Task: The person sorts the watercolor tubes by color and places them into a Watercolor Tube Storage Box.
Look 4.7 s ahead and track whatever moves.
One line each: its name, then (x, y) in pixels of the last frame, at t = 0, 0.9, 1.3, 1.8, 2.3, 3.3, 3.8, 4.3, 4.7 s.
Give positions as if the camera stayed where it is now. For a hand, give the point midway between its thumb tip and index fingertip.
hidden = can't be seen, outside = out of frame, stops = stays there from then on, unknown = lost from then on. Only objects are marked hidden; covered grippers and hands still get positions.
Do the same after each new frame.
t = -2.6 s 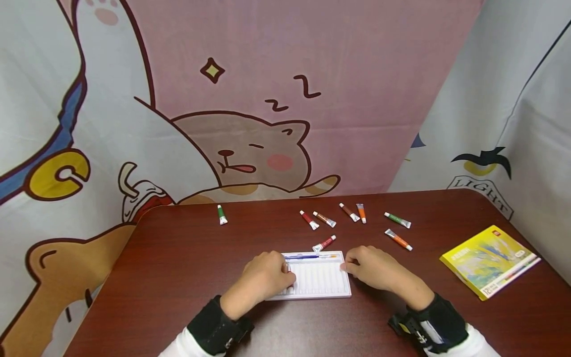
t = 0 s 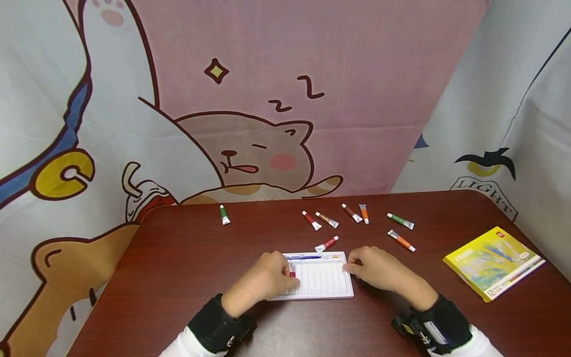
red watercolor tube: (311, 220) (311, 220) (311, 220) (311, 220) (311, 225) (290, 235) (291, 260) (298, 276) (299, 277)
left hand: (290, 287) (285, 278) (294, 258) (310, 227) (308, 229) (288, 240) (288, 266) (291, 283) (295, 282)

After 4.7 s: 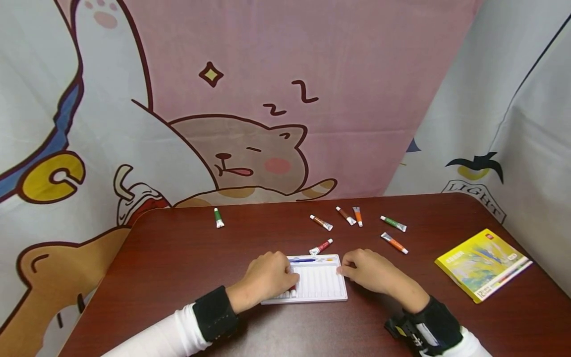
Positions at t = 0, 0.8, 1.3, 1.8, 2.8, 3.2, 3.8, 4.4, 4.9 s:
crimson watercolor tube: (321, 247) (321, 247) (321, 247) (321, 247) (321, 247) (322, 243) (315, 236) (307, 244) (298, 257)
left hand: (289, 285) (289, 291) (290, 292) (290, 292) (289, 295) (289, 288) (302, 248) (309, 247) (299, 264)
right hand: (342, 277) (343, 277) (343, 277) (342, 277) (327, 246) (332, 247) (326, 247) (315, 257) (335, 269)

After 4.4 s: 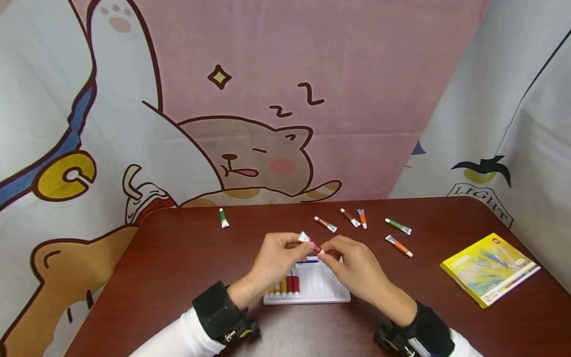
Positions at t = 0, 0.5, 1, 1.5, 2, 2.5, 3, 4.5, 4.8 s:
crimson watercolor tube: (311, 245) (303, 257) (301, 279) stops
left hand: (314, 248) (304, 264) (297, 285) (297, 288) (298, 291) (301, 291) (301, 292) (256, 227) (222, 217)
right hand: (320, 258) (339, 270) (346, 278) stops

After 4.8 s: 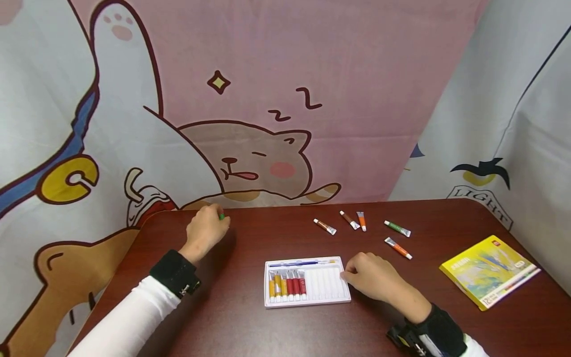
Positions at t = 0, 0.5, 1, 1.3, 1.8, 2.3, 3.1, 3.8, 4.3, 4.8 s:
green watercolor tube: (222, 218) (224, 221) (223, 222) (229, 221) (250, 232) (276, 257) (294, 283) (307, 263) (309, 278) (308, 280)
left hand: (222, 219) (218, 221) (220, 228) (225, 226) (245, 240) (275, 266) (297, 286) (263, 284) (262, 293) (261, 293)
right hand: (346, 284) (348, 283) (347, 283) (346, 284) (340, 267) (312, 266) (298, 285) (311, 273) (315, 291) (314, 293)

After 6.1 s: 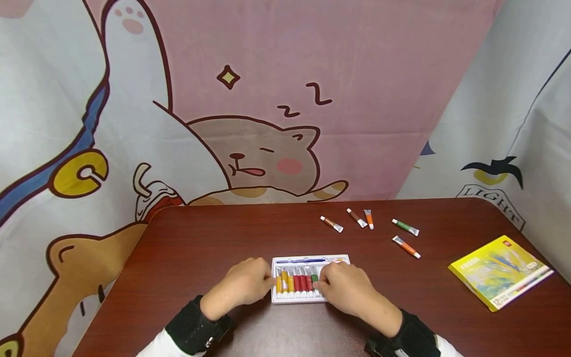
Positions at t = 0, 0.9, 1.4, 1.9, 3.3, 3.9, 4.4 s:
green watercolor tube: (405, 227) (405, 227) (405, 227) hidden (407, 226) (407, 226) (391, 218)
right hand: (319, 293) (317, 293) (318, 290) (362, 234) (412, 231) (412, 232) (393, 223)

